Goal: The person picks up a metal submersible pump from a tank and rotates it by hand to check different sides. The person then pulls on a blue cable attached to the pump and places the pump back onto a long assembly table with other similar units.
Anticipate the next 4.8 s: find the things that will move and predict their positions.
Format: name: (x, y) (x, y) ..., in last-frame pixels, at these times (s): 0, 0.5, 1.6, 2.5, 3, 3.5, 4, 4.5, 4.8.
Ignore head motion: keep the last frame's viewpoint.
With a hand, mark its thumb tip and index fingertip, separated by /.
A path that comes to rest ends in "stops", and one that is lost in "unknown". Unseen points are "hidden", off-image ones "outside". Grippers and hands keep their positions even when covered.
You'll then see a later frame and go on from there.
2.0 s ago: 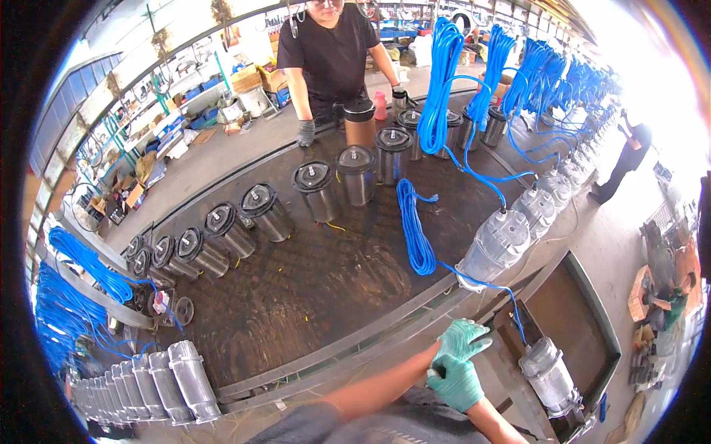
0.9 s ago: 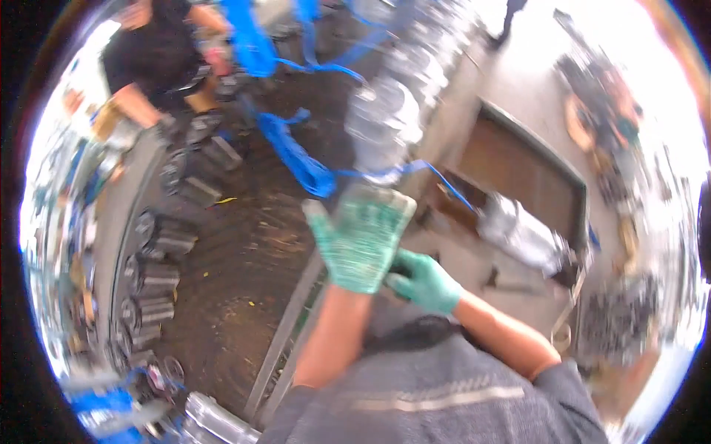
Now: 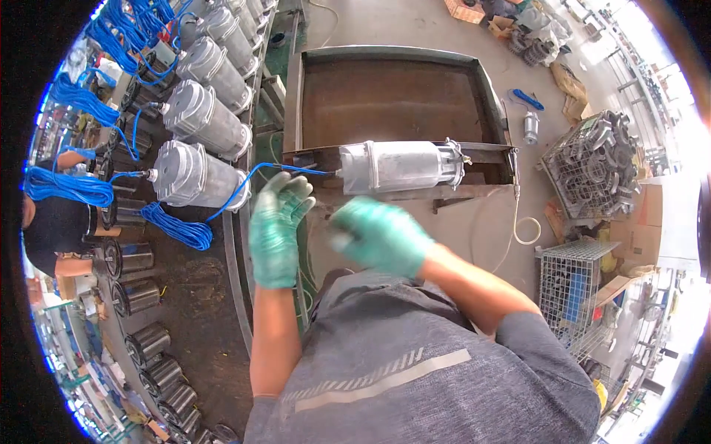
left hand: (263, 198)/(285, 178) (355, 177)/(339, 174) (357, 182)/(340, 181) (372, 180)/(339, 171) (371, 181)/(340, 169) (371, 181)/(339, 172) (360, 183)/(336, 173) (364, 182)/(335, 173) (306, 171)/(297, 158)
right hand: (344, 238)/(343, 222) (443, 160)/(447, 155) (506, 151)/(515, 149) (470, 166)/(478, 172) (462, 179)/(453, 159) (502, 184)/(501, 174) (516, 173)/(522, 174) (510, 155)/(516, 152) (474, 144)/(469, 143)

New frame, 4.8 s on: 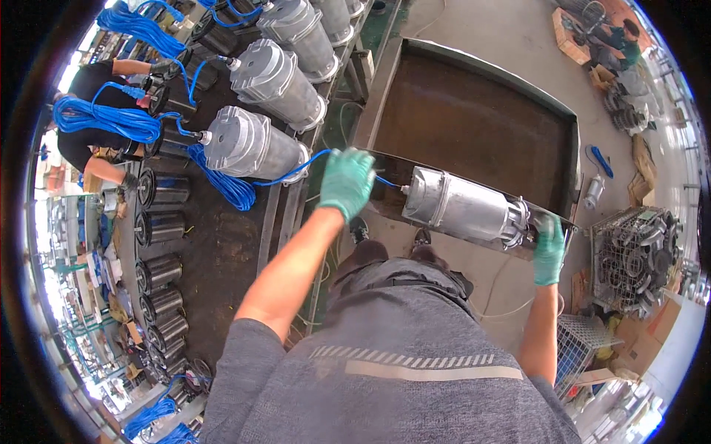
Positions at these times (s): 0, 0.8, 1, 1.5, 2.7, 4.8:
thin metal tube fitting: hidden (380, 172) (383, 175) (405, 190) (401, 190) (396, 188)
left hand: (375, 173)/(371, 155) (374, 175)/(372, 168) (374, 170)/(371, 168) (394, 180)/(394, 189) (391, 199)/(401, 177) (393, 196)/(396, 179)
right hand: (545, 220)/(541, 213) (517, 213)/(522, 209) (518, 212)/(523, 212) (520, 213)/(525, 217) (518, 211)/(524, 216) (514, 213)/(520, 209)

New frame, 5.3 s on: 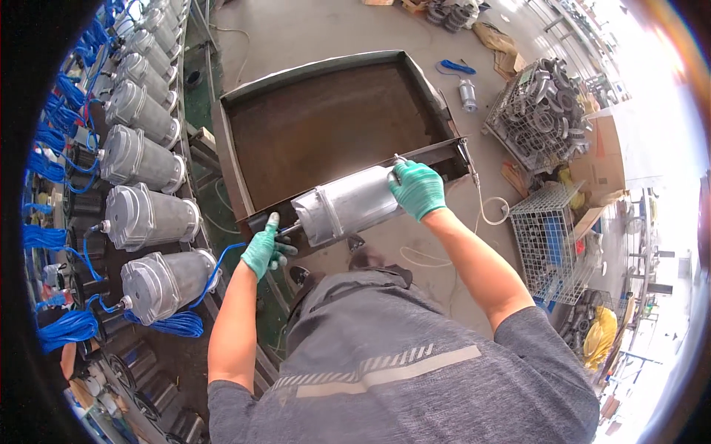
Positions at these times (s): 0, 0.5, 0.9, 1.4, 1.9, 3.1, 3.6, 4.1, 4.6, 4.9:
silver metal submersible pump: (350, 204) (347, 203) (351, 205) (362, 201) (358, 200) (383, 187) (353, 202) stops
metal air nozzle with hose: (467, 158) (467, 158) (467, 158) (467, 158) (467, 158) (324, 211) (279, 274) stops
thin metal tube fitting: (289, 230) (286, 230) (283, 233) (271, 236) (274, 240) hidden (286, 232) stops
left hand: (285, 222)/(287, 240) (291, 242)/(277, 236) (284, 236)/(274, 234) (270, 234)/(273, 232) (276, 240)/(276, 235) (337, 209)/(321, 184) (245, 247)/(256, 247) (260, 234)/(269, 240) stops
right hand: (393, 174)/(398, 166) (391, 175)/(400, 175) (395, 190)/(402, 186) (396, 180)/(394, 176) (394, 170)/(390, 170) (364, 245)/(362, 227) (414, 202)/(423, 167) (403, 185)/(398, 172) stops

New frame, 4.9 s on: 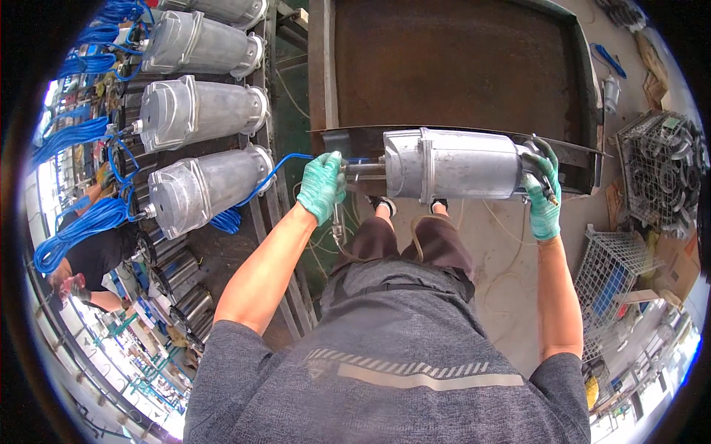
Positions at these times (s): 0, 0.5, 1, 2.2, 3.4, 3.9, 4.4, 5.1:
silver metal submersible pump: (455, 164) (454, 163) (460, 159) (460, 159) (504, 86) (470, 88) (451, 85) (453, 81)
blue power cable: (292, 155) (292, 155) (292, 155) (267, 179) (383, 90) (383, 92) (323, 131) (377, 96)
metal air nozzle with hose: (338, 204) (338, 201) (410, 189) hidden (599, 173) stops
thin metal tube fitting: (366, 169) (366, 169) (366, 169) (366, 169) hidden hidden (384, 79) (386, 74)
left hand: (338, 153)/(344, 163) (337, 152)/(343, 163) (402, 146)/(417, 149) (312, 165)/(303, 145) (376, 88)/(368, 91) (376, 91)/(369, 97) (378, 99)/(370, 107) (375, 99)/(364, 109)
right hand: (525, 178)/(527, 153) (523, 178)/(527, 153) (558, 242)/(574, 226) (557, 190)/(565, 166) (561, 74)/(563, 73) (514, 81)/(522, 76) (518, 95)/(512, 83) (514, 91)/(517, 87)

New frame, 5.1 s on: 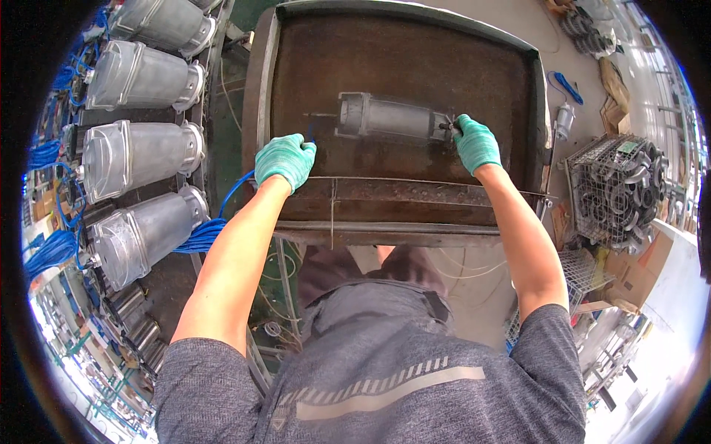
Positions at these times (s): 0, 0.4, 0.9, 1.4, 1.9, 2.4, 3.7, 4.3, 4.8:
left hand: (307, 143)/(297, 152) (306, 143)/(296, 151) (306, 144)/(295, 153) (304, 144)/(293, 152) (303, 145)/(291, 152) (302, 145)/(290, 153) (293, 143)/(282, 150) stops
right hand: (456, 131)/(460, 127) (456, 129)/(461, 126) (520, 149)/(519, 152) (514, 147)/(515, 155) stops

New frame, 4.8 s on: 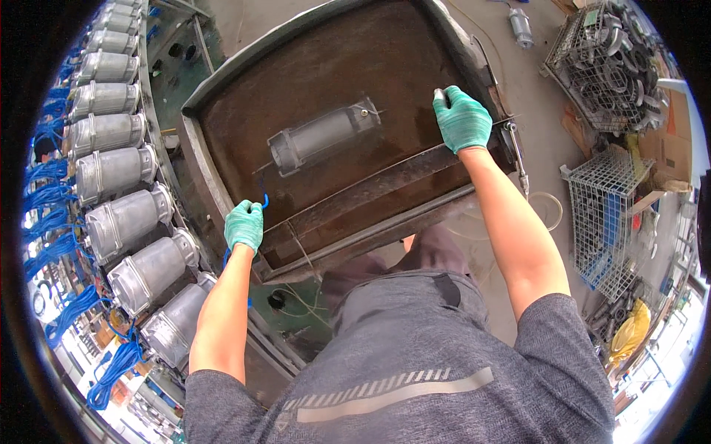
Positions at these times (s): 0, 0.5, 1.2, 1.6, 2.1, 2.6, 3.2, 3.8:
right hand: (438, 92)/(447, 99) (440, 92)/(451, 101) (442, 91)/(451, 99) (443, 90)/(452, 98) (444, 90)/(455, 96) (378, 112)/(399, 101) (384, 108)/(394, 103) (389, 108)/(393, 104)

